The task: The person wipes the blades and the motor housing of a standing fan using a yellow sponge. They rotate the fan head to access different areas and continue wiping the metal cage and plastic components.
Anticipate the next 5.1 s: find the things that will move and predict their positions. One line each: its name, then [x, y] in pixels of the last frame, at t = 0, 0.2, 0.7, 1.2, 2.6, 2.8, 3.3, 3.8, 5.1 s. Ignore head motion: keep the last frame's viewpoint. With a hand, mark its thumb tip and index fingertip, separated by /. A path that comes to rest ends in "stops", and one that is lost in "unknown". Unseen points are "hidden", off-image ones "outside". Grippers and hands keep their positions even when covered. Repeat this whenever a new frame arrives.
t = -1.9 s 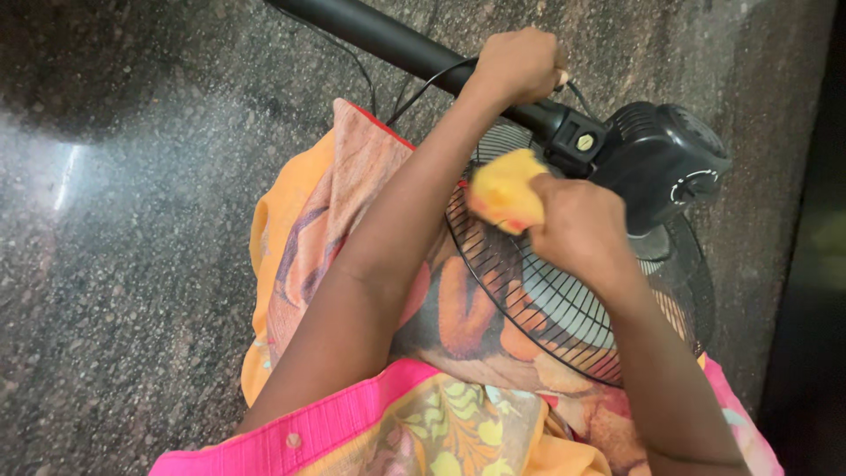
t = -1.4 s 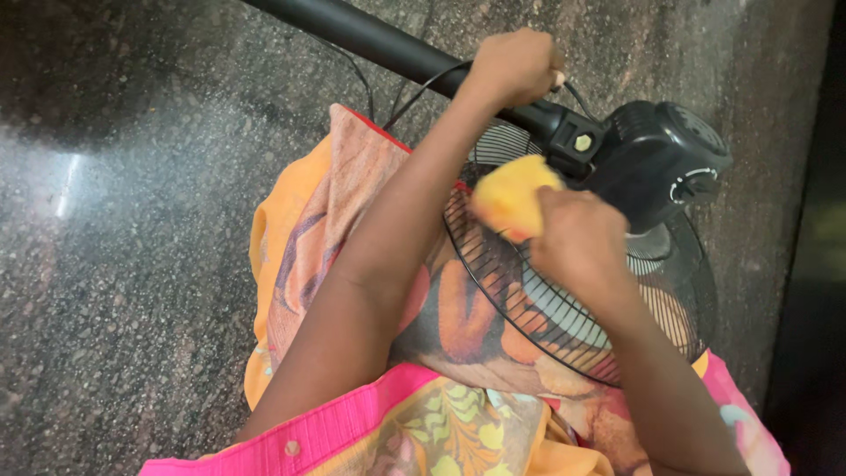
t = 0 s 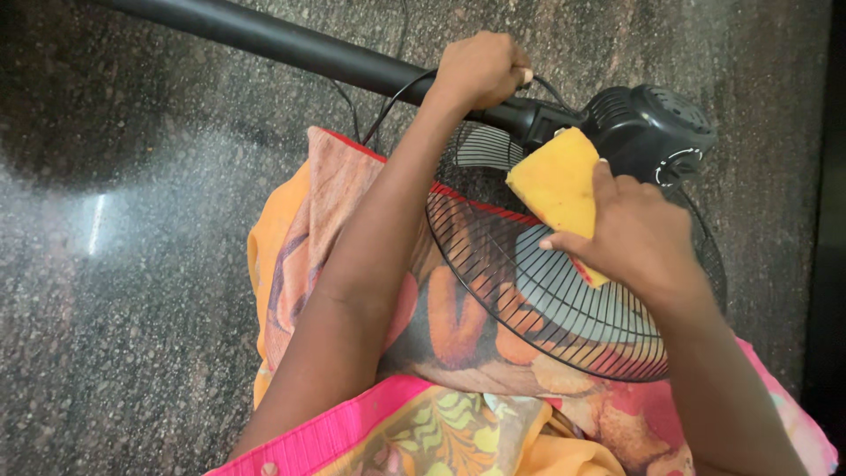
yellow sponge: [562, 196] [552, 216] [510, 244] [522, 246] [590, 217] [602, 233] [625, 238] [611, 245] [611, 244]
black standing fan: [555, 149] [559, 153] [556, 162] [553, 164] [549, 167] [548, 167] [548, 169] [556, 169] [557, 175]
left hand: [522, 77]/[526, 73] [522, 77]/[525, 73] [522, 81]/[522, 76] [522, 85]/[522, 81] [515, 89]/[517, 82] [515, 89]/[516, 83] [517, 88]/[519, 80] [578, 149]/[597, 116] [575, 150]/[594, 124]
right hand: [555, 245]/[608, 165] [555, 247]/[584, 195] [529, 281]/[540, 215] [541, 280]/[533, 205] [593, 271]/[587, 185] [601, 265]/[601, 190] [616, 277]/[613, 200] [619, 285]/[611, 209] [661, 271]/[631, 223]

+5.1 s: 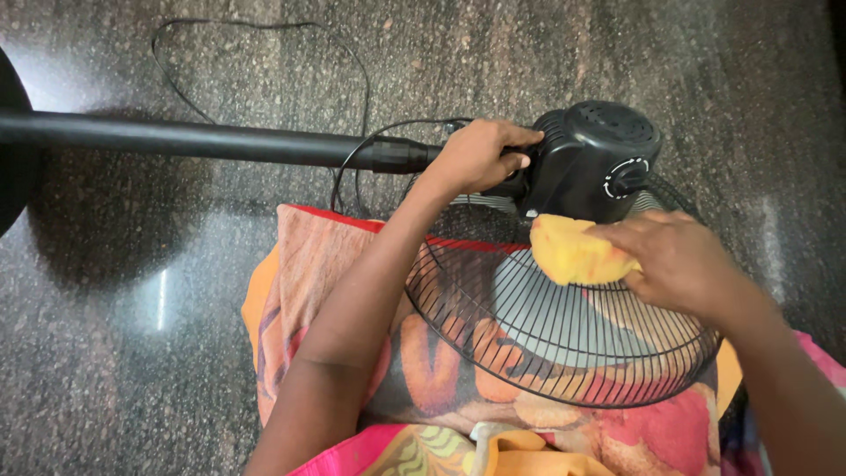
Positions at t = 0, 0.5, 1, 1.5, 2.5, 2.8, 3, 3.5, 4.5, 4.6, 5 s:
yellow sponge: [582, 250] [585, 252] [566, 255] [586, 253] [626, 261] [637, 251] [635, 255] [634, 259] [565, 251] [570, 244] [546, 237]
right hand: [637, 271]/[597, 226] [641, 273]/[599, 231] [615, 281]/[564, 238] [643, 267]/[595, 227] [676, 276]/[636, 241] [694, 259]/[658, 227] [673, 268]/[647, 242] [687, 268]/[651, 240] [606, 277]/[572, 228] [610, 277]/[576, 225] [585, 272]/[555, 218]

